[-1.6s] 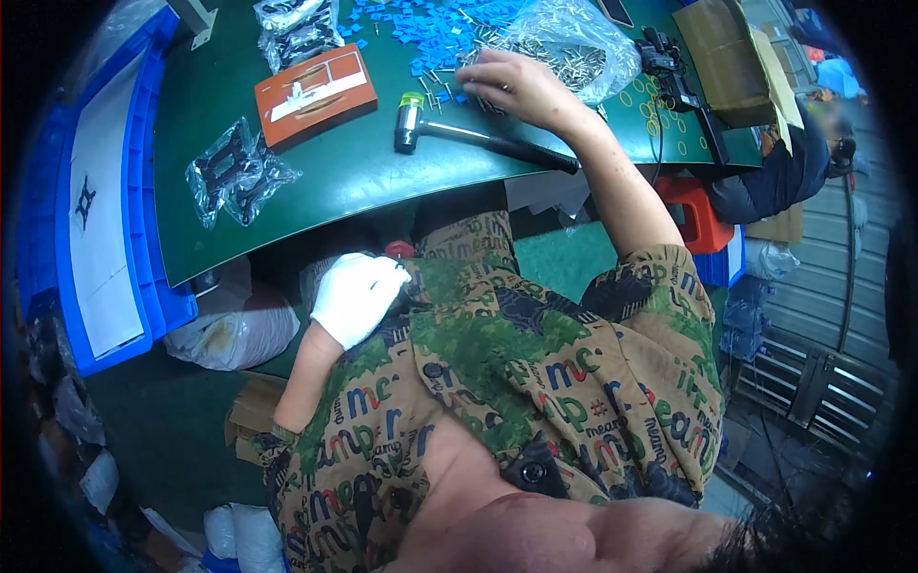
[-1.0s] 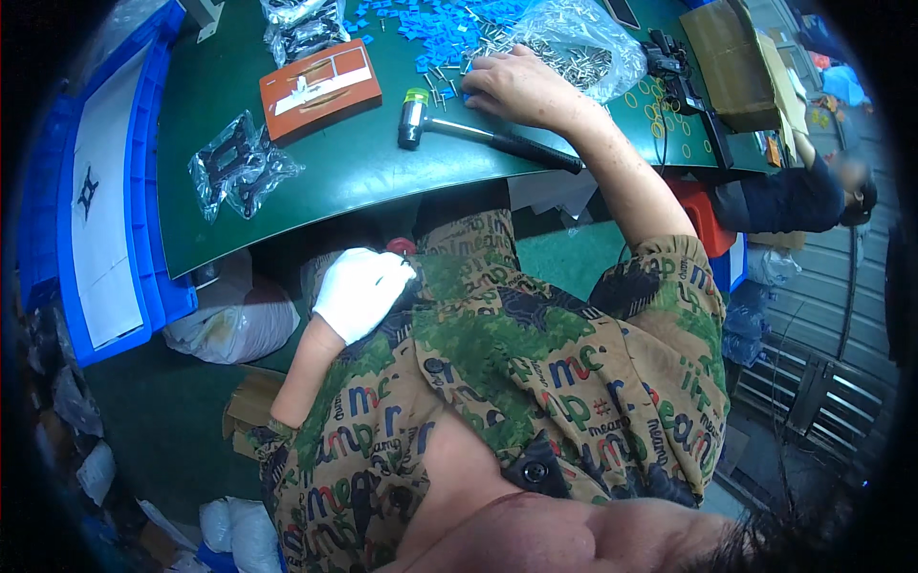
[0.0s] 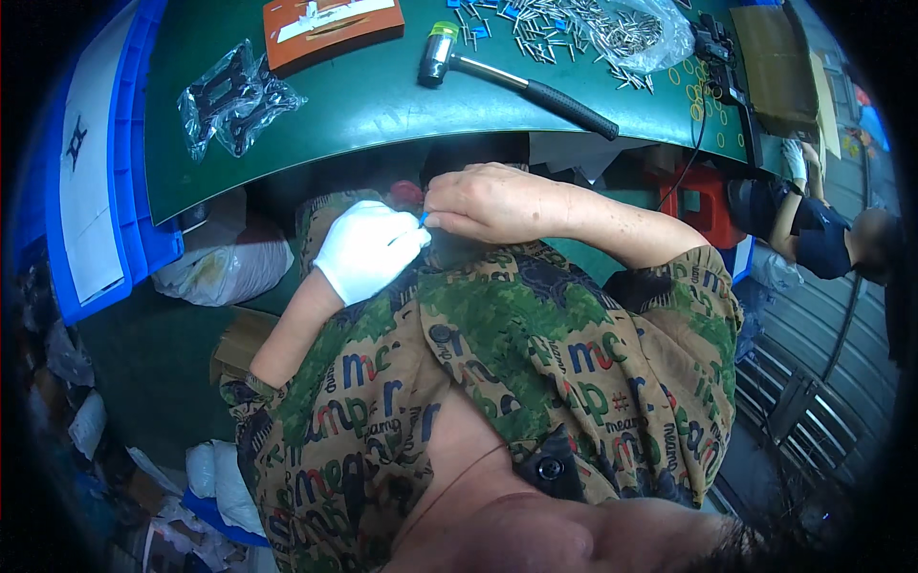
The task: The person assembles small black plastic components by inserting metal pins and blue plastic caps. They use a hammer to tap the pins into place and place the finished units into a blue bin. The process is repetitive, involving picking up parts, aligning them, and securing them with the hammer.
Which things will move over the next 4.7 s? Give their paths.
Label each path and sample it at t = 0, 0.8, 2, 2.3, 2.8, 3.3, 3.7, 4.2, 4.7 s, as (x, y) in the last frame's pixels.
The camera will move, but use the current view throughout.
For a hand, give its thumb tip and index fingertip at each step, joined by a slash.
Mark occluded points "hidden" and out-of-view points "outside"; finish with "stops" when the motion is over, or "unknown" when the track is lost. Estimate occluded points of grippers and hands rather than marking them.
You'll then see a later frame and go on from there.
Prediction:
black X-shaped plastic bracket: (422, 252) (423, 256) (418, 177) (434, 191) (449, 205) (421, 191) (417, 235) (407, 236) (408, 242)
small blue plastic cap: (423, 218) (422, 228) (455, 157) (475, 174) (491, 202) (455, 191) (448, 246) (432, 243) (432, 256)
small metal pin: hidden hidden hidden (497, 70) (415, 143) (401, 143) (409, 192) (401, 195) hidden
left hand: (418, 242)/(413, 239) (423, 244)/(419, 250) (403, 168)/(416, 146) (419, 166)/(435, 157) (436, 176)/(445, 183) (405, 179)/(421, 172) (409, 210)/(423, 212) (396, 219)/(406, 217) (394, 239)/(407, 233)
right hand: (433, 224)/(433, 217) (430, 241)/(450, 241) (550, 36)/(551, 29) (503, 57)/(494, 48) (421, 140)/(405, 140) (426, 154)/(404, 136) (425, 190)/(401, 174) (409, 194)/(404, 182) (467, 133)/(453, 114)

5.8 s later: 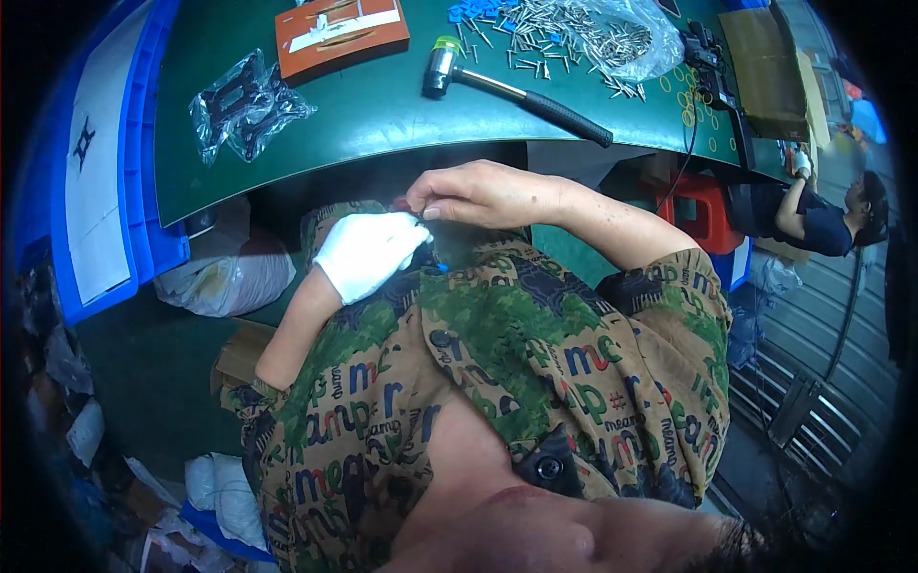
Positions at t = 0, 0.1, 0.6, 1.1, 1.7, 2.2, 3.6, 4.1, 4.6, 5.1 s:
black X-shaped plastic bracket: (422, 251) (423, 252) (423, 252) (425, 260) (412, 267) (342, 219) (335, 13) (352, 11) (317, 14) outside
mallet with black grip and yellow-green tip: (516, 95) (516, 95) (516, 95) (516, 95) (516, 95) (516, 95) (511, 71) outside outside (503, 2)
small blue plastic cap: (420, 216) (420, 218) (420, 221) (425, 227) (421, 238) (338, 218) hidden hidden hidden hidden
left hand: (415, 237)/(416, 242) (416, 238)/(415, 243) (419, 239)/(416, 244) (423, 247)/(423, 248) (415, 247)/(424, 252) (311, 213)/(322, 171) (314, 8)/outside (330, 8)/(342, 0) (327, 13)/outside (331, 7)/(308, 9)
right hand: (429, 216)/(414, 209) (427, 218)/(413, 213) (427, 221)/(413, 215) (432, 229)/(423, 225) (423, 248)/(404, 234) (507, 34)/(505, 23) (501, 84)/(512, 72) outside outside (494, 17)/outside

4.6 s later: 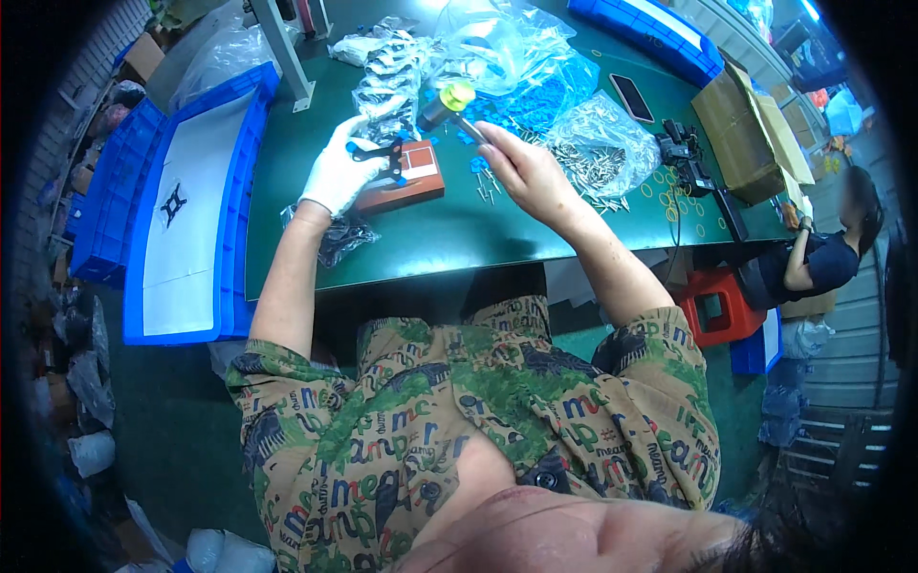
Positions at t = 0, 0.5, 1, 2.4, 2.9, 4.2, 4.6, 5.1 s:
black X-shaped plastic bracket: (377, 162) (388, 143) (401, 154) (304, 160) stops
mallet with black grip and yellow-green tip: (486, 146) (500, 156) (463, 137) (500, 240) hidden (523, 239) stops
black X-shaped plastic bracket: (321, 233) (321, 233) (321, 233) (321, 233) (307, 238) (410, 311) (440, 296) (434, 283)
small clear plastic bag: (321, 236) (321, 236) (321, 236) (321, 236) (298, 241) (434, 301) (578, 138) (502, 38)
left hand: (384, 162)/(374, 138) (386, 156)/(370, 155) (389, 167)/(372, 164) (300, 158)/(284, 159) (270, 289)/(284, 280) (385, 306)/(389, 282) (402, 292)/(418, 270) (399, 289)/(414, 269)
right hand: (481, 153)/(476, 127) (498, 168)/(495, 146) (462, 141)/(455, 115) (490, 246)/(487, 228) (326, 241)/(325, 229) (419, 252)/(433, 271) (599, 123)/(591, 126) (490, 63)/(493, 64)

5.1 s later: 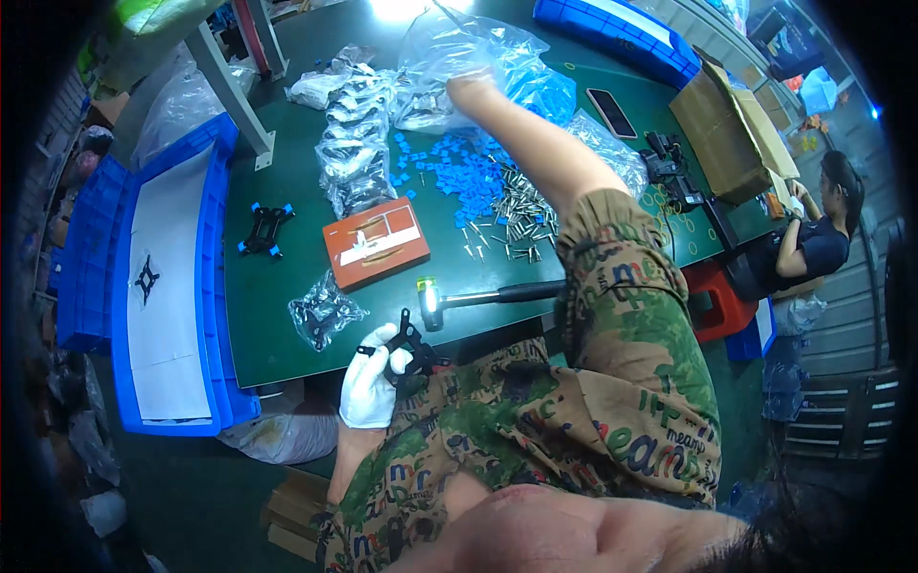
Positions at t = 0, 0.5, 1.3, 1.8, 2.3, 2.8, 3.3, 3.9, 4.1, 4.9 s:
black X-shaped plastic bracket: (407, 350) (427, 348) (436, 356) (444, 353) (448, 360) (447, 360) (448, 358) (449, 356) (450, 357) (456, 402)
small metal pin: hidden hidden hidden (452, 299) (491, 247) hidden hidden hidden hidden hidden
small metal pin: hidden hidden hidden hidden hidden hidden hidden (433, 342) (432, 346) (444, 379)
left hand: (378, 351)/(390, 329) (403, 356)/(400, 320) (420, 355)/(425, 332) (427, 354)/(433, 333) (435, 357)/(441, 338) (433, 357)/(440, 339) unknown
right hand: (448, 93)/(452, 93) (502, 190)/(495, 178) (465, 252)/(461, 244) (464, 297)/(443, 290) (495, 248)/(482, 241) (485, 247)/(481, 236) (486, 245)/(484, 238) (444, 349)/(438, 345) (438, 347)/(434, 340) (455, 373)/(438, 368)

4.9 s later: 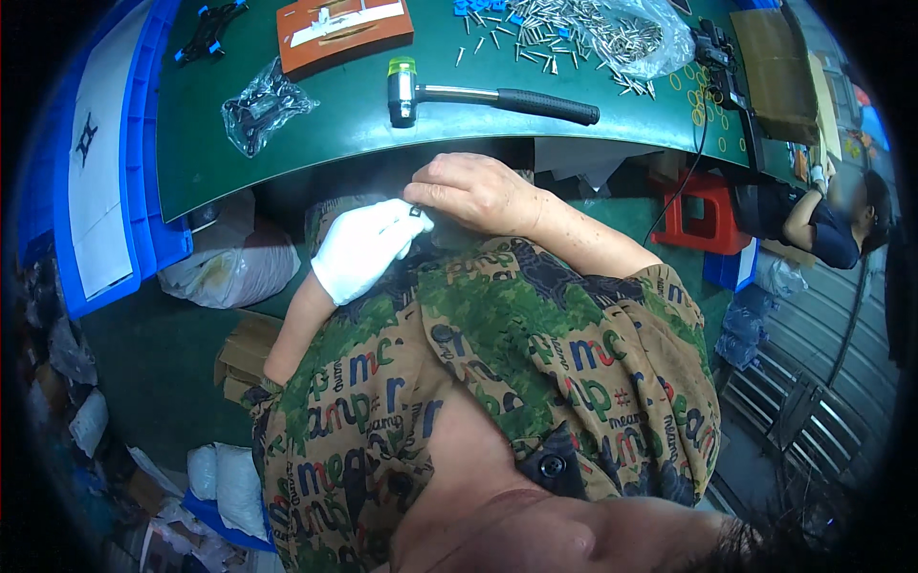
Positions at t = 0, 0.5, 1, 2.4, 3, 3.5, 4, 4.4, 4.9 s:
small blue plastic cap: hidden hidden hidden (420, 201) (428, 202) (428, 209) (422, 217) (423, 224) (418, 217)
left hand: (414, 225)/(422, 227) (410, 216)/(413, 219) (406, 222)/(413, 212) (422, 228)/(421, 225) (423, 227)/(423, 227) (421, 231)/(424, 228) (425, 237)/(424, 239) (423, 240)/(429, 248) (418, 240)/(425, 240)
right hand: (432, 201)/(410, 191) (454, 148)/(442, 130) (462, 19)/(462, 7) (429, 199)/(419, 190) (438, 208)/(445, 199) (436, 214)/(448, 209) (428, 220)/(445, 217) (425, 227)/(457, 237) (423, 214)/(440, 230)

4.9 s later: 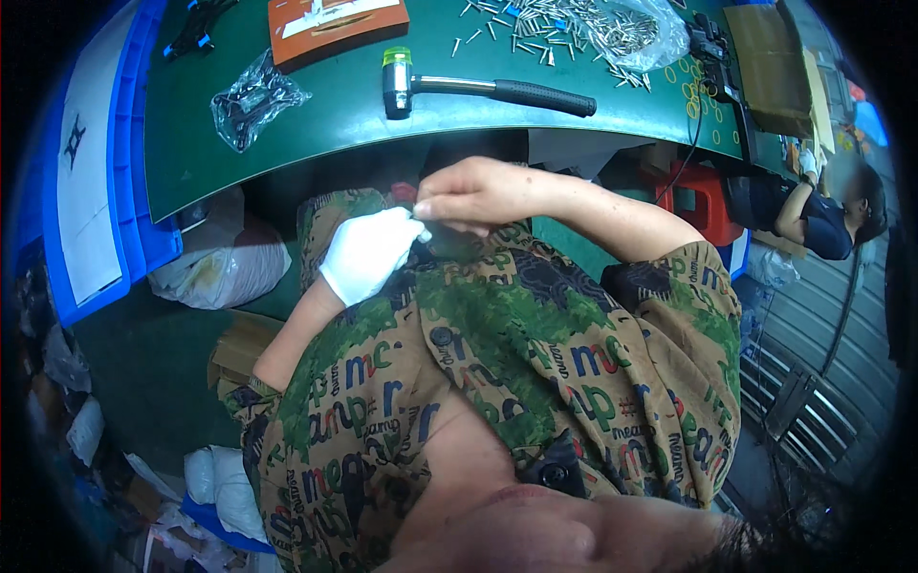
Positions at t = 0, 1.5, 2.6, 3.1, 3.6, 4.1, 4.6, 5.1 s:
black X-shaped plastic bracket: (422, 252) (426, 250) (431, 250) (431, 252) (434, 259) (387, 254) (414, 203) (412, 184)
small blue plastic cap: (413, 213) (418, 213) (431, 203) (426, 213) (426, 224) hidden hidden hidden
left hand: (413, 237)/(419, 236) (420, 239)/(414, 237) (422, 239)/(426, 239) (418, 242)/(427, 239) (423, 241)/(429, 250) (382, 255)/(383, 242) (388, 199)/(402, 172) (398, 168)/(395, 151)
right hand: (419, 210)/(436, 226) (434, 214)/(439, 206) (445, 205)/(457, 200) (443, 217)/(454, 208) (436, 232)/(448, 228) (451, 126)/(444, 111) (468, 41)/(456, 33) (426, 156)/(429, 147)

